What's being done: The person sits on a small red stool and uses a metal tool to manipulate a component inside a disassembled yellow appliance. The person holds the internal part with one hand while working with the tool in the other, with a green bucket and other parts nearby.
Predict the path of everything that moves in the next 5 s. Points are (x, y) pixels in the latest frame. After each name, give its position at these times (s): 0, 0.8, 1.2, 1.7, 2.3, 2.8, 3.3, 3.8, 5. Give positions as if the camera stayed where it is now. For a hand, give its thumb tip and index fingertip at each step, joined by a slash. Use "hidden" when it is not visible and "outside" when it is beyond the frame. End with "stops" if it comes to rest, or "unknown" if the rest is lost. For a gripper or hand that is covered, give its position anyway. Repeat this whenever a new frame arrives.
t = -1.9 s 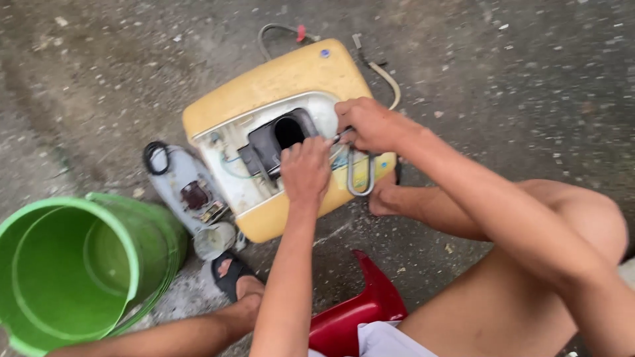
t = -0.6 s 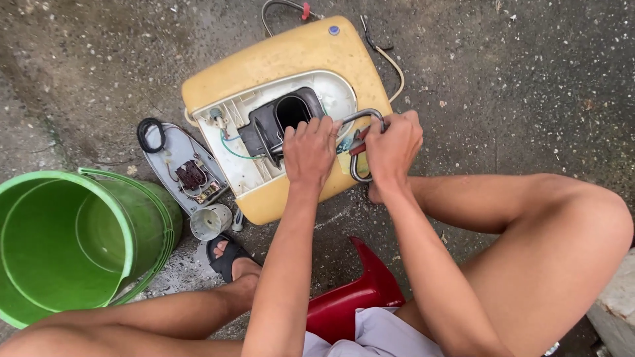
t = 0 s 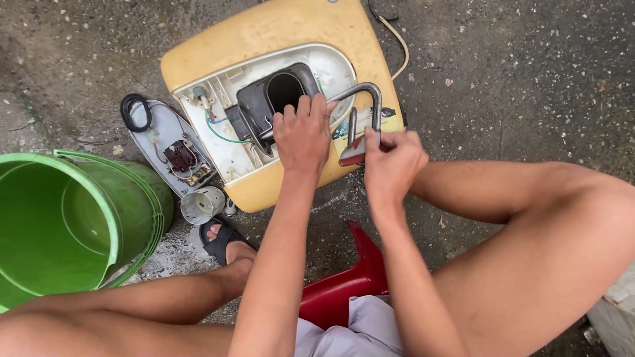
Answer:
bent metal heating element: (352, 91) (348, 89) (349, 88) (351, 89) (347, 88) (346, 88) (336, 86) (340, 89) (346, 91)
red-handled metal tool: (355, 151) (359, 135) (371, 121) (358, 178) (358, 134) (357, 132) (363, 112) (386, 94) (363, 157)
right hand: (369, 130)/(376, 136) (371, 107)/(381, 111) (368, 92)/(375, 101) (374, 153)/(377, 152) (377, 112)/(381, 109) (376, 105)/(380, 104) (367, 78)/(375, 75) (357, 82)/(354, 78) (373, 136)/(378, 135)

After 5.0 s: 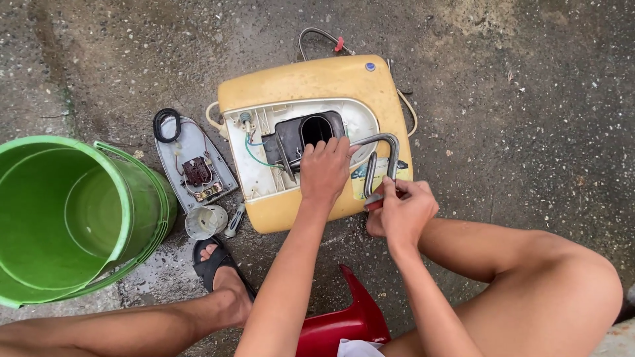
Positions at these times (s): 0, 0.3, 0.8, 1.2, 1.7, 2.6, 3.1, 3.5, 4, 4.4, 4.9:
red-handled metal tool: (375, 199) (375, 187) (370, 187) (370, 198) (377, 168) (400, 157) (401, 154) (394, 157) (404, 161) (377, 198) (377, 202)
right hand: (386, 182)/(391, 182) (389, 167)/(395, 168) (388, 172)/(395, 169) (384, 183)/(393, 181) (391, 154)/(396, 154) (384, 139)/(387, 136) (377, 137)/(376, 136) (370, 136)/(370, 135) (392, 140)/(392, 154) (390, 177)/(391, 178) (390, 179)/(388, 179)

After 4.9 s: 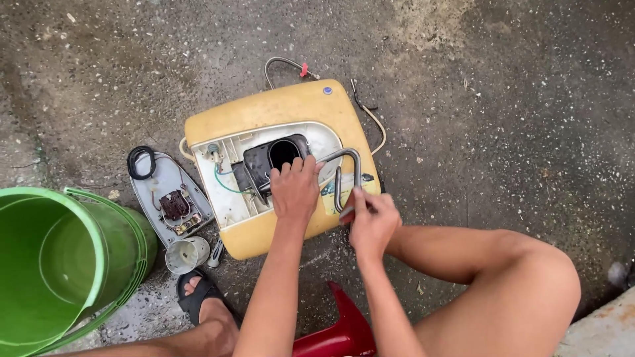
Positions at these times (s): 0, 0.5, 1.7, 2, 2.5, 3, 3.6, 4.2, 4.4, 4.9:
red-handled metal tool: (348, 215) (352, 176) (323, 212) (323, 216) (319, 214) (320, 220) (320, 209) (321, 228) (321, 213) (320, 221)
left hand: (324, 162)/(308, 173) (325, 165)/(308, 176) (325, 161)/(310, 170) (325, 163)/(311, 172) (312, 167)/(298, 171) stops
right hand: (357, 191)/(356, 192) (356, 150)/(351, 162) (336, 191)/(340, 193) (335, 193)/(341, 195) (332, 193)/(336, 195) (333, 202)/(335, 204) (335, 191)/(335, 193) (334, 209)/(337, 209) (335, 190)/(337, 193) (336, 200)/(338, 206)

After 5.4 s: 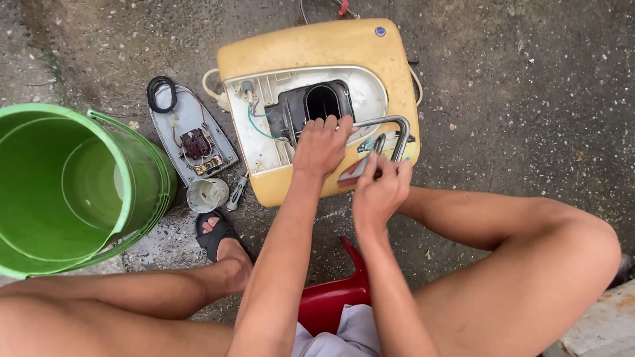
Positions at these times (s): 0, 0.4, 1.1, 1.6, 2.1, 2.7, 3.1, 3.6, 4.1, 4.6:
red-handled metal tool: (353, 173) (358, 163) (357, 155) (354, 176) (352, 190) (360, 147) (360, 146) (359, 146) (353, 165) (353, 186)
right hand: (373, 157)/(375, 162) (384, 142)/(380, 145) (379, 130)/(382, 137) (375, 150)/(377, 155) (371, 159)/(376, 166) (378, 119)/(383, 124) (377, 120)/(382, 124) (378, 121)/(383, 124) (374, 144)/(378, 147) (371, 159)/(378, 166)

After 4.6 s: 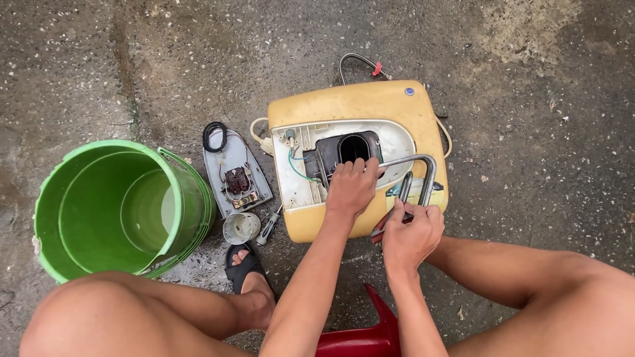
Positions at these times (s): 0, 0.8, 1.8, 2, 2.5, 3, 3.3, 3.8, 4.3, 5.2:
red-handled metal tool: (382, 227) (381, 229) (385, 220) (387, 202) (389, 195) (387, 206) (385, 214) (389, 198) (385, 219) (384, 216)
right hand: (400, 203)/(407, 209) (399, 205)/(405, 210) (401, 191)/(406, 200) (405, 176)/(407, 183) (407, 169)/(406, 177) (405, 180)/(404, 188) (402, 188)/(401, 199) (405, 167)/(403, 177) (404, 192)/(404, 199) (400, 194)/(404, 199)

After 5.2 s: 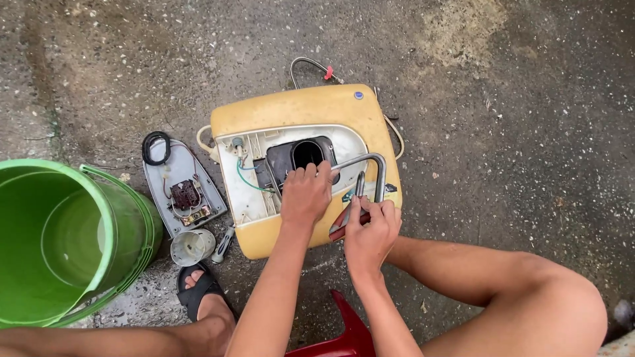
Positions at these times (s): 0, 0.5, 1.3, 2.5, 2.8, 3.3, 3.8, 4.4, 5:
bent metal heating element: (351, 162) (351, 162) (352, 161) (359, 162) (350, 197) (340, 196) (350, 176) stops
red-handled metal tool: (340, 224) (339, 222) (342, 234) (403, 233) (392, 211) (361, 208) (354, 213) (346, 241) (349, 217)
left hand: (337, 172)/(319, 176) (337, 170)/(319, 175) (338, 170)/(319, 176) (336, 163)/(317, 177) (330, 201)/(311, 214) (335, 177)/(312, 177) (337, 179)/(332, 190) (334, 186)/(327, 191) (333, 186)/(326, 191)
right hand: (355, 200)/(359, 205) (357, 194)/(358, 198) (355, 207)/(356, 211) (418, 204)/(428, 205) (407, 174)/(410, 176) (372, 182)/(377, 183) (367, 185)/(372, 186) (345, 220)/(344, 224) (364, 195)/(369, 192)

